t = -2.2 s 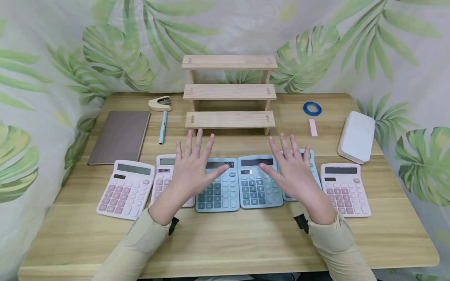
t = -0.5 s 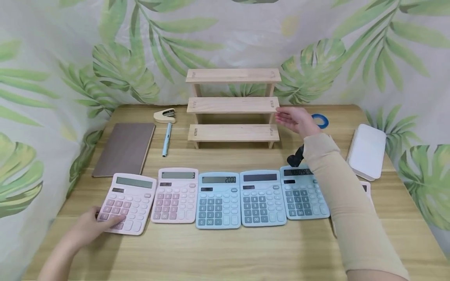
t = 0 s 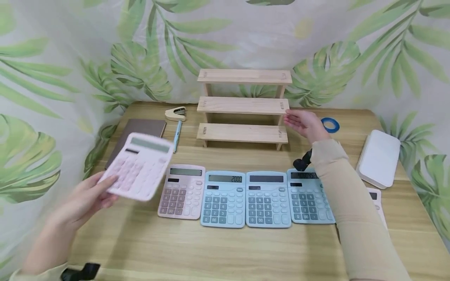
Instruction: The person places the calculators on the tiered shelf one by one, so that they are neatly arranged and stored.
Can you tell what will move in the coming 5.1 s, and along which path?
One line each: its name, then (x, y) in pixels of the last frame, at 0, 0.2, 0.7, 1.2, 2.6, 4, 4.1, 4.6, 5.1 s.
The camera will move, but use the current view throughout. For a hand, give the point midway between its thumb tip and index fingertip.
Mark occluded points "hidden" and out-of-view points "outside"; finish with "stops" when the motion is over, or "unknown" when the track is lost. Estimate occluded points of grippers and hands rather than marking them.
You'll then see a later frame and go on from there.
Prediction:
pink calculator: (139, 166) (195, 148) (222, 131) (223, 128) (227, 126) stops
pink calculator: (182, 191) (182, 191) (182, 191) (182, 191) (171, 173) (263, 133) stops
left hand: (117, 177) (168, 159) (204, 143) (202, 141) (152, 182) (247, 148) (248, 146) (248, 145) (242, 151)

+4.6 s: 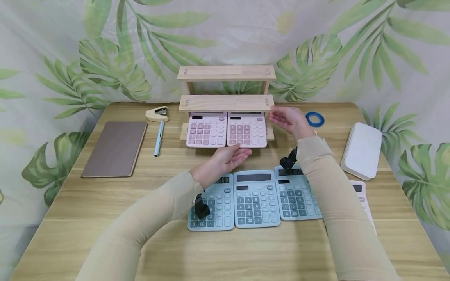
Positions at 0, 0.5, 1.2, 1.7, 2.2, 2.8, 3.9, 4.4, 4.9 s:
blue calculator: (212, 201) (212, 201) (212, 201) (211, 201) (208, 199) (198, 150) (209, 98) stops
left hand: (234, 144) (227, 152) (182, 213) (186, 214) (181, 210) (170, 163) (187, 108) (201, 155) (229, 210)

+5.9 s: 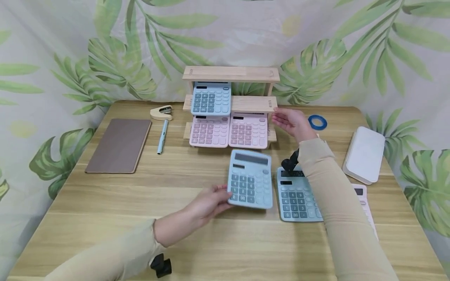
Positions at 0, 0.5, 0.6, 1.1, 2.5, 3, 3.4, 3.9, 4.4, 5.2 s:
blue calculator: (250, 179) (254, 113) (254, 110) (252, 103) (248, 98) stops
pink calculator: (362, 201) (362, 201) (362, 201) (362, 201) (362, 201) (362, 201) (362, 201) (341, 207) (281, 148) (213, 82)
left hand: (225, 187) (227, 124) (227, 121) (230, 116) (172, 99) (178, 106) stops
right hand: (265, 109) (265, 110) (265, 109) (266, 110) (265, 110) (314, 144) (361, 223) (357, 225) unknown

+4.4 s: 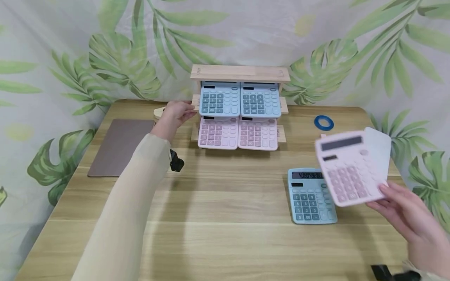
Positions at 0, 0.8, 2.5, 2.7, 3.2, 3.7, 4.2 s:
blue calculator: (311, 196) (311, 196) (311, 196) (312, 196) (310, 192) (289, 131) hidden
pink calculator: (298, 148) (227, 82) (215, 67) stops

